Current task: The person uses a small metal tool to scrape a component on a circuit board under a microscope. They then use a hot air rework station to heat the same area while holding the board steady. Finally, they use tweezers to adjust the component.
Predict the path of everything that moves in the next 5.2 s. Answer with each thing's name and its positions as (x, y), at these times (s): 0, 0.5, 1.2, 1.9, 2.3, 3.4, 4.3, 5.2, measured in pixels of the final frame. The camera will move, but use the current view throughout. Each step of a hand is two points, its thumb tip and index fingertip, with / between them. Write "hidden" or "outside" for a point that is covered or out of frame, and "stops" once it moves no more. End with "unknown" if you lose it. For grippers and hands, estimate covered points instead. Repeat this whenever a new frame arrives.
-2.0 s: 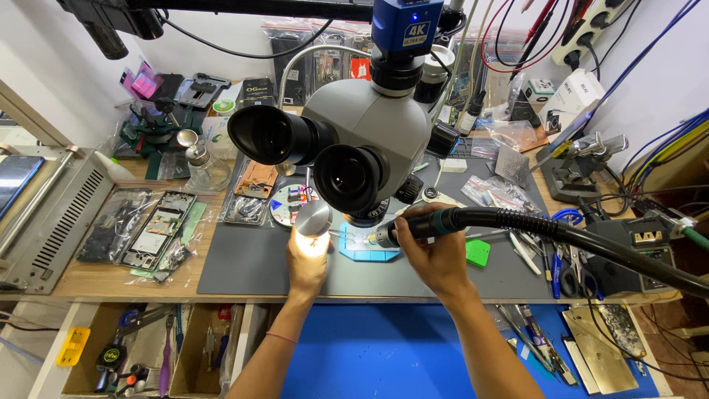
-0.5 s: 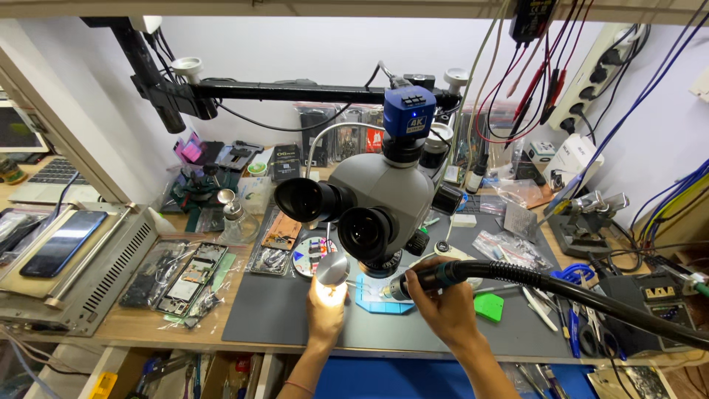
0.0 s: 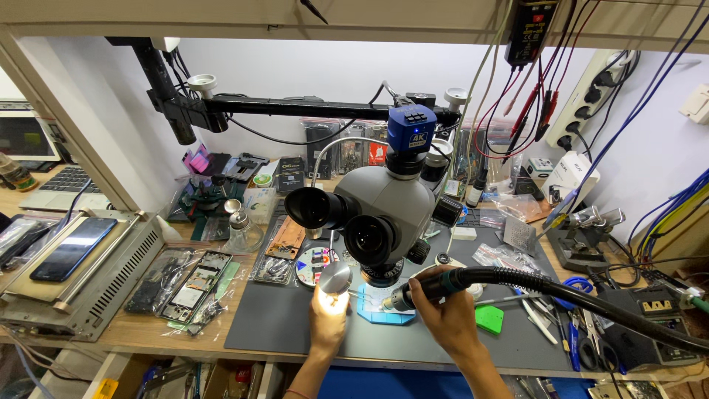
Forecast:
right hand: (413, 283)/(422, 280) (415, 283)/(426, 277) (416, 282)/(425, 279) (423, 275)/(434, 270) (419, 275)/(436, 270) (418, 275)/(435, 270) (418, 277)/(435, 269) (416, 281)/(430, 275)

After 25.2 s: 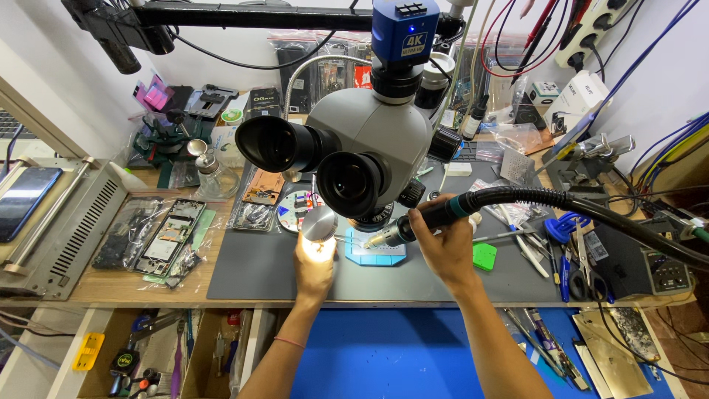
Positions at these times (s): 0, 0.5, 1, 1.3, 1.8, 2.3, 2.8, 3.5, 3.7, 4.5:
black and teal hot air gun: (434, 216) (434, 215) (430, 216) (434, 216) (444, 222) (482, 237) (598, 225) (696, 122) (667, 120) (644, 134)
right hand: (413, 212)/(430, 203) (411, 210)/(430, 202) (412, 210)/(429, 202) (412, 210)/(429, 202) (422, 215)/(440, 208) (461, 226)/(483, 223) (584, 208)/(615, 215) (692, 104)/outside (657, 105)/(683, 114) (600, 162)/(606, 167)

